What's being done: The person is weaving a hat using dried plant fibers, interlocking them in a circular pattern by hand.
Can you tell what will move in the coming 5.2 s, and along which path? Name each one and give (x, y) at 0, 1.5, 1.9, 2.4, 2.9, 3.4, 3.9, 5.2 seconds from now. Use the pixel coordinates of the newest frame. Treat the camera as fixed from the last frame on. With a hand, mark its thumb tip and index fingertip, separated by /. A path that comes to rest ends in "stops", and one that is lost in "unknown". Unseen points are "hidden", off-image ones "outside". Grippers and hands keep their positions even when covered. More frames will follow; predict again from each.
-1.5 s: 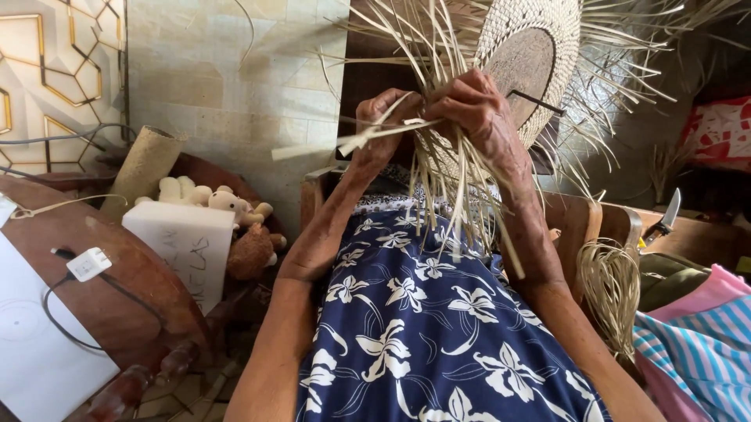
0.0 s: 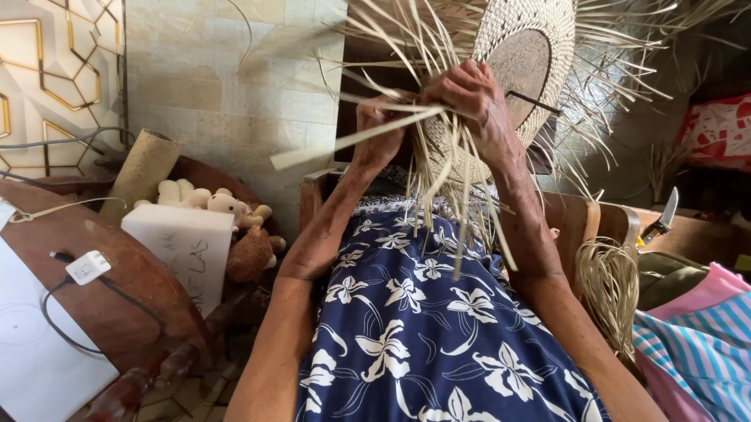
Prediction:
left hand: (417, 110)/(423, 105) (431, 99)/(435, 105) (439, 101)/(441, 88) (436, 95)/(429, 89) (432, 102)/(444, 100) (443, 94)/(441, 97) (434, 103)/(436, 92) (432, 86)/(436, 97)
right hand: (418, 103)/(430, 103) (434, 98)/(445, 102) (439, 78)/(445, 72) (443, 103)/(445, 96) (447, 78)/(450, 80) (452, 68)/(450, 67) (448, 92)/(457, 94) (450, 84)/(457, 85)

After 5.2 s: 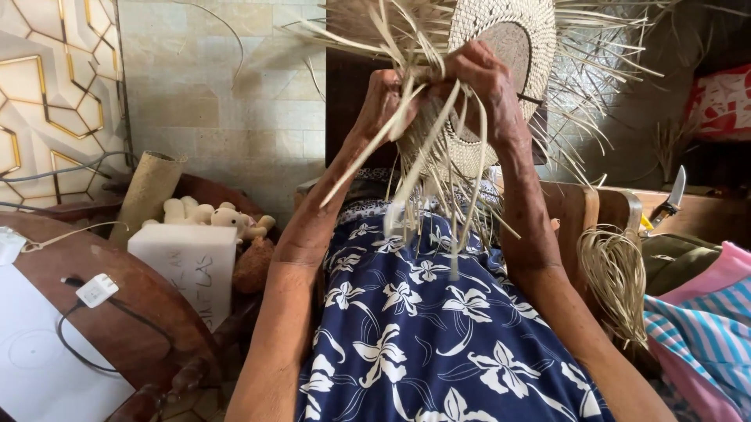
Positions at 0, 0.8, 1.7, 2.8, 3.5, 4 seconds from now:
left hand: (412, 86)/(419, 97) (426, 80)/(420, 70) (438, 87)/(443, 65) (428, 95)/(420, 67) (422, 81)/(420, 84) (429, 89)/(421, 72)
right hand: (430, 82)/(437, 83) (433, 90)/(440, 85) (431, 48)/(451, 59) (447, 78)/(447, 83) (442, 89)/(447, 88) (446, 51)/(458, 56)

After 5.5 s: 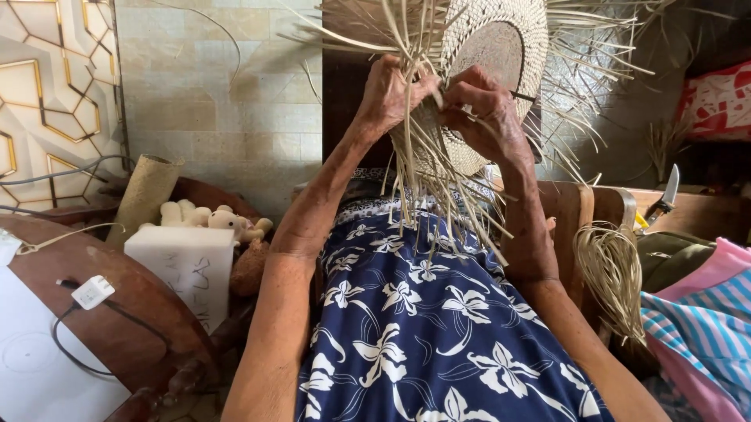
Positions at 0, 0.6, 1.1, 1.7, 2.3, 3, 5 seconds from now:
partly woven straw hat on a round wooden form: (479, 73) (481, 72) (486, 73) (486, 76) (489, 77) (475, 66) (480, 57)
left hand: (431, 73)/(419, 64) (439, 78)/(436, 84) (426, 82)/(424, 82) (435, 78)/(417, 60) (437, 73)/(408, 86) (420, 127)/(421, 117) (375, 107)/(426, 109)
right hand: (436, 114)/(442, 108) (439, 44)/(450, 55) (446, 68)/(438, 74) (454, 105)/(440, 107) (509, 83)/(493, 111) (502, 74)/(496, 109) (440, 92)/(431, 83)

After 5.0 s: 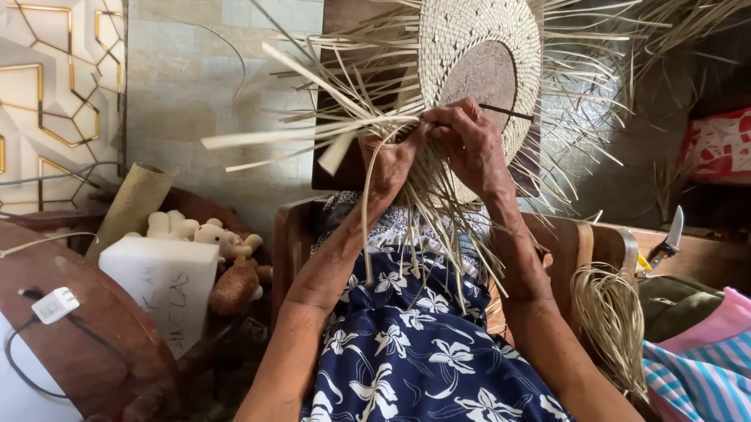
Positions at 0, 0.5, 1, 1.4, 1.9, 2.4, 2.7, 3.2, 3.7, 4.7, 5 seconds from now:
left hand: (372, 133)/(421, 139) (391, 131)/(408, 115) (419, 122)/(409, 132) (419, 134)/(403, 121) (398, 152)/(390, 158) (395, 161)/(397, 158) (394, 163)/(397, 161) (391, 163)/(392, 158) (386, 162)/(388, 158) (388, 152)/(394, 153) (399, 152)/(395, 148)
right hand: (435, 125)/(426, 116) (426, 126)/(427, 117) (420, 132)/(423, 120) (374, 195)/(374, 196) (383, 213)/(378, 219) (397, 150)/(395, 155) (419, 128)/(416, 116) (382, 149)/(380, 150) (390, 155)/(385, 158) (386, 156)/(391, 152) (381, 133)/(387, 136)

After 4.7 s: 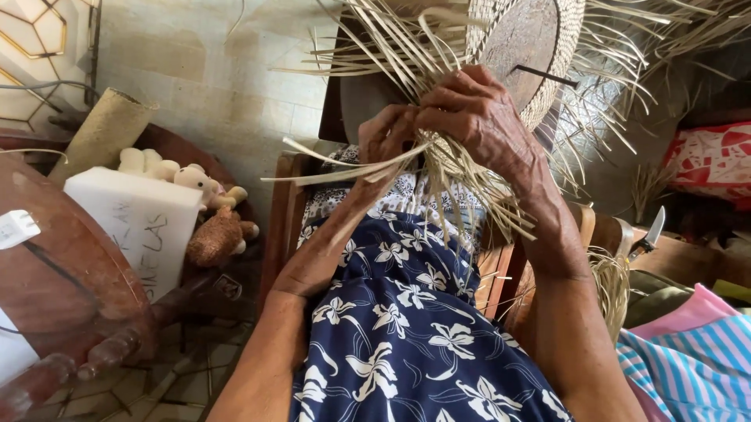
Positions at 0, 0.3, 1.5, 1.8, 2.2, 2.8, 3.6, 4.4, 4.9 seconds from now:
left hand: (414, 121)/(419, 124) (424, 123)/(421, 118) (428, 114)/(429, 114) (432, 111)/(441, 98) (437, 110)/(434, 108) (409, 110)/(426, 98) (437, 109)/(437, 99) (422, 112)/(415, 96) (439, 99)/(447, 81)
right hand: (415, 124)/(421, 121) (413, 98)/(420, 103) (429, 107)/(433, 107) (437, 74)/(453, 89) (458, 81)/(450, 81) (438, 91)/(439, 91) (428, 90)/(432, 87) (440, 84)/(452, 94) (441, 68)/(443, 66)

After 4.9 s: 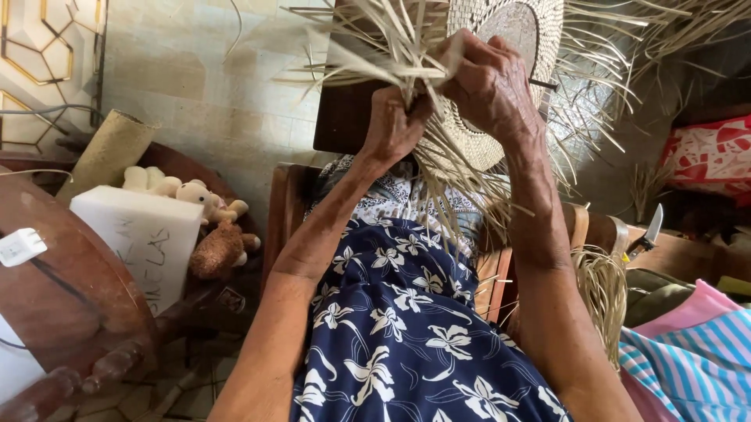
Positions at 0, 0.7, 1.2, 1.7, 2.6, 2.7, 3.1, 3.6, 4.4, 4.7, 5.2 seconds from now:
left hand: (427, 102)/(434, 84) (435, 99)/(433, 85) (438, 85)/(437, 91) (445, 91)/(443, 88) (427, 103)/(414, 79) (425, 103)/(416, 76) (446, 81)/(441, 70) (432, 100)/(416, 100) (451, 92)/(441, 83) (443, 108)/(432, 88) (438, 82)/(423, 74)
right hand: (427, 71)/(429, 69) (444, 72)/(445, 79) (474, 45)/(482, 67) (441, 75)/(454, 77) (447, 91)/(451, 94) (446, 96)/(453, 97) (452, 49)/(457, 61) (444, 170)/(430, 161) (463, 54)/(451, 62) (446, 70)/(444, 78) (456, 87)/(456, 96)

